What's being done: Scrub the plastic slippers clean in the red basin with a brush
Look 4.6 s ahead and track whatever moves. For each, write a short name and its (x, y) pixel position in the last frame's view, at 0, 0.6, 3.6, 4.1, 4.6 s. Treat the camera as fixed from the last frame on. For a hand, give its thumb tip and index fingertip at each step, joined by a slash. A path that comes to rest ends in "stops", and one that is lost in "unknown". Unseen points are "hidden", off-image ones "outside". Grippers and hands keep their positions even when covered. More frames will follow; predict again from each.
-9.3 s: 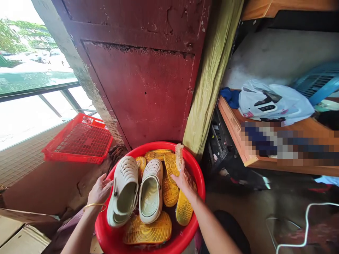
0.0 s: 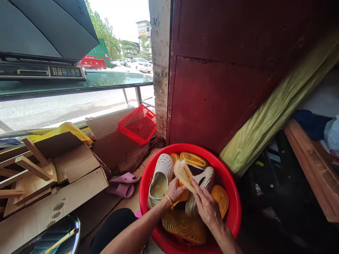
scrub brush with blue handle: (185, 176) (194, 172) (219, 184) (219, 183) (226, 177)
small yellow child's slipper: (182, 190) (180, 181) (174, 176) (172, 174) (169, 176)
small yellow slipper with green cartoon: (220, 200) (220, 200) (212, 193) (211, 195) (215, 190)
left hand: (191, 186)/(189, 180) (175, 167)/(178, 164) (172, 166)/(171, 168) (168, 162)/(170, 165) (165, 168)/(167, 167)
right hand: (197, 195)/(192, 181) (200, 192)/(197, 178) (210, 198)/(220, 186) (207, 191)/(221, 190) (215, 186)/(229, 185)

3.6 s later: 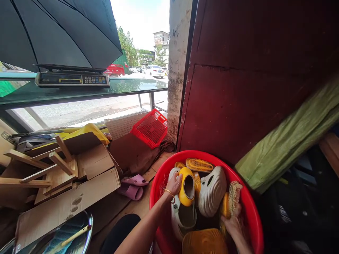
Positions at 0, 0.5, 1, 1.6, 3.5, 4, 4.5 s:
scrub brush with blue handle: (234, 199) (234, 199) (244, 193) (235, 196) hidden (225, 186) (235, 189)
small yellow child's slipper: (186, 186) (184, 183) (180, 184) (180, 183) (180, 192) stops
small yellow slipper with green cartoon: (226, 209) (225, 211) (230, 207) (221, 188) (206, 194) (204, 193) (211, 196)
left hand: (184, 174)/(183, 176) (179, 170)/(182, 172) (176, 175)/(177, 174) (198, 189)/(199, 183) (205, 194)/(198, 173) (204, 195)/(195, 172) (202, 182)/(212, 187)
right hand: (223, 214)/(236, 202) (221, 206)/(237, 206) (231, 202)/(247, 202) (218, 204)/(237, 196) unknown

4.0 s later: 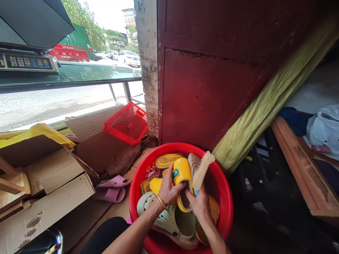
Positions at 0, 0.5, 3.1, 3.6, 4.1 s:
scrub brush with blue handle: (202, 173) (210, 174) (199, 178) (194, 173) hidden
small yellow slipper with green cartoon: (183, 183) (188, 185) (157, 171) (158, 172) (159, 173)
left hand: (183, 185)/(174, 164) (180, 173)/(190, 176) (158, 167)/(156, 164) (155, 175)/(155, 167) (154, 178)/(155, 170)
right hand: (185, 189)/(193, 178) (191, 187)/(190, 183) (190, 191)/(198, 176) (191, 196)/(197, 179) unknown

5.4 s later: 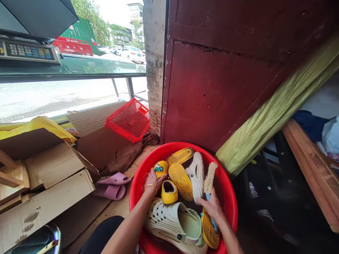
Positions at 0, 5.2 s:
small yellow slipper with green cartoon: (160, 171) (151, 176)

